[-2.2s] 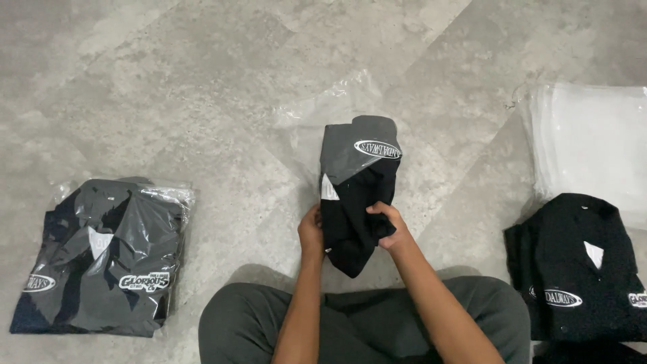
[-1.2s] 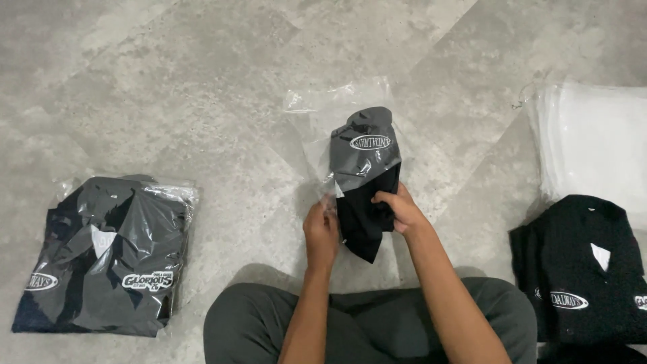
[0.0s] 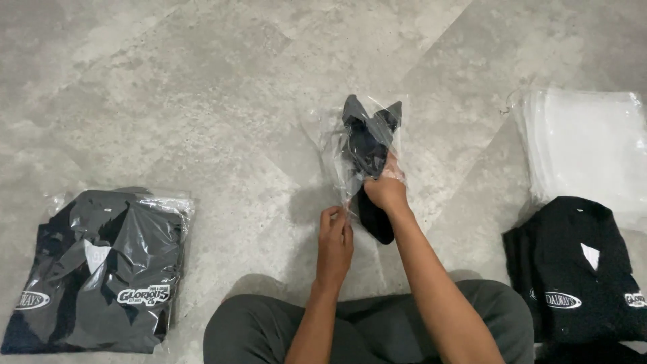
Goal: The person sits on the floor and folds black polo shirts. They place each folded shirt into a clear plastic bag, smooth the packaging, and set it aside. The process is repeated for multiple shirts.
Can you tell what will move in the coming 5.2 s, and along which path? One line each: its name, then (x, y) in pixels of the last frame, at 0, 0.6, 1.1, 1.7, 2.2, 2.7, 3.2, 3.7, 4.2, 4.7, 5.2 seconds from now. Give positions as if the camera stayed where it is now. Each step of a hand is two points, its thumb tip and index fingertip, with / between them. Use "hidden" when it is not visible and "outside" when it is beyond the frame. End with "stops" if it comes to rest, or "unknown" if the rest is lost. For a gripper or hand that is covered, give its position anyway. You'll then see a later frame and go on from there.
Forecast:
folded black polo shirt: (370, 162) (362, 160) (356, 163) (360, 164) (351, 153) (347, 145) (347, 145) (348, 141) (352, 153) (354, 154) (358, 155)
clear plastic bag: (358, 150) (352, 152) (358, 160) (360, 165) (352, 158) (347, 153) (347, 152) (348, 151) (353, 163) stops
left hand: (346, 223)/(350, 212) (349, 225)/(338, 208) (346, 227)/(335, 214) (339, 233)/(332, 223) (341, 231)/(332, 216) (341, 228)/(328, 216) (321, 221)/(316, 212) (320, 219)/(315, 213) (315, 229)/(314, 225) (312, 233)/(311, 230) (313, 232)/(309, 229)
right hand: (368, 172)/(384, 146) (351, 171)/(391, 132) (398, 160)/(405, 134) (348, 184)/(377, 151) (325, 183)/(351, 136) (322, 175)/(347, 125) (327, 188)/(341, 140) (335, 179)/(349, 139) (380, 193)/(400, 169) (322, 199)/(346, 167) (323, 201)/(348, 163)

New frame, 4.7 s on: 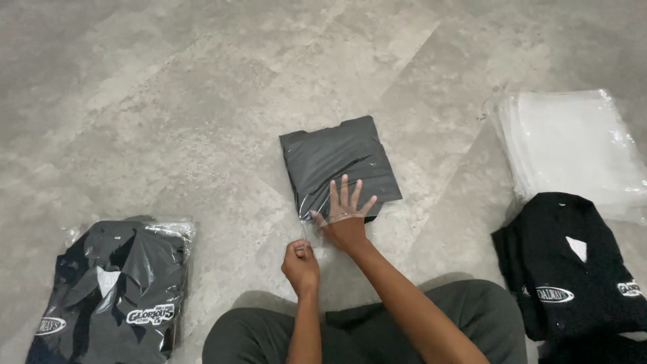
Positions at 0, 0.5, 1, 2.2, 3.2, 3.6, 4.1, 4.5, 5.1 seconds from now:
left hand: (307, 248)/(306, 245) (307, 247)/(304, 244) (308, 250)/(302, 246) (340, 189)/(330, 166) (316, 234)/(317, 226) (289, 257)/(302, 252) (291, 257)/(298, 255) (300, 260)/(297, 256) (299, 226)/(299, 233)
right hand: (312, 214)/(333, 182) (311, 216)/(331, 178) (392, 231)/(389, 221) (360, 187)/(362, 164) (408, 230)/(400, 226) (411, 237)/(413, 236) (408, 238)/(414, 238) (408, 237)/(411, 236) (406, 215)/(404, 219)

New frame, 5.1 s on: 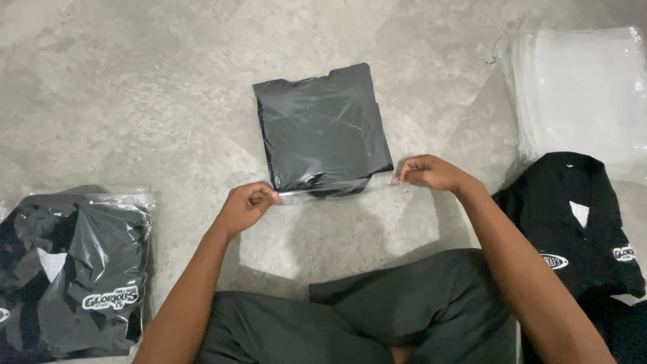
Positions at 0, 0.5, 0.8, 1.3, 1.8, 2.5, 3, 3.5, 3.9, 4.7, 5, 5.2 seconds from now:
folded black polo shirt: (321, 130) (321, 130) (321, 130) (321, 130) (321, 130) (321, 130) (321, 130) (321, 129) (326, 133) (345, 159) (344, 169) (344, 167)
clear plastic bag: (322, 134) (321, 131) (319, 131) (320, 132) (319, 127) (319, 127) (319, 127) (318, 131) (324, 134) (345, 157) (345, 167) (344, 165)
left hand: (278, 193)/(278, 201) (275, 186)/(277, 189) (277, 186)/(259, 196) (267, 191)/(257, 196) (341, 174)/(332, 135) (338, 171)/(331, 134) (337, 169)/(330, 135) (343, 157)/(338, 138) (353, 184)/(357, 182) (299, 168)/(298, 154) (266, 179)/(254, 155) (307, 165)/(302, 135)
right hand: (401, 179)/(397, 183) (391, 174)/(391, 173) (388, 171)/(395, 168) (393, 167)/(398, 162) (337, 177)/(332, 134) (334, 167)/(327, 131) (335, 165)/(327, 130) (359, 135)/(350, 104) (360, 102)/(384, 100) (395, 178)/(401, 168) (415, 171)/(392, 180) (380, 159)/(369, 151)

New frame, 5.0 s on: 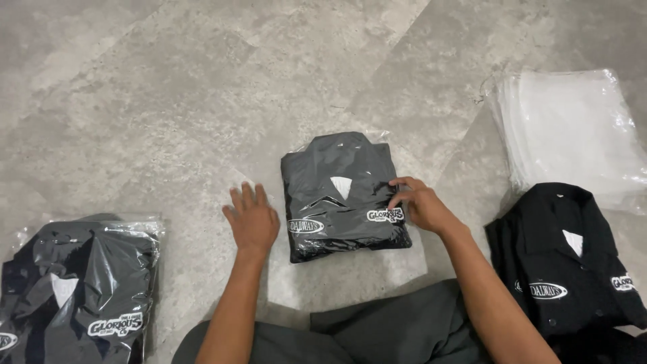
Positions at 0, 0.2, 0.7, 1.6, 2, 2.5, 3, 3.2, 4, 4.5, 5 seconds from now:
folded black polo shirt: (344, 199) (343, 198) (342, 197) (342, 197) (342, 197) (343, 222) (205, 220) (83, 266) (59, 315) (19, 337) (19, 337)
clear plastic bag: (344, 197) (343, 196) (342, 195) (342, 195) (342, 195) (344, 219) (207, 218) (85, 263) (60, 312) (20, 334) (20, 334)
left hand: (270, 209)/(259, 186) (309, 196)/(303, 168) (339, 198)/(334, 170) (339, 197)/(334, 171) (319, 198)/(303, 163) (297, 213)/(279, 205) (151, 208)/(127, 191) outside outside (26, 310)/outside (35, 306)/(11, 278)
right hand: (410, 202)/(389, 210) (376, 191)/(366, 183) (343, 195)/(344, 164) (343, 194)/(343, 165) (367, 178)/(376, 152) (373, 200)/(381, 209) (249, 200)/(258, 201) (144, 224)/(158, 229) (102, 272)/(152, 251) (34, 349)/(18, 302) (45, 345)/(33, 295)

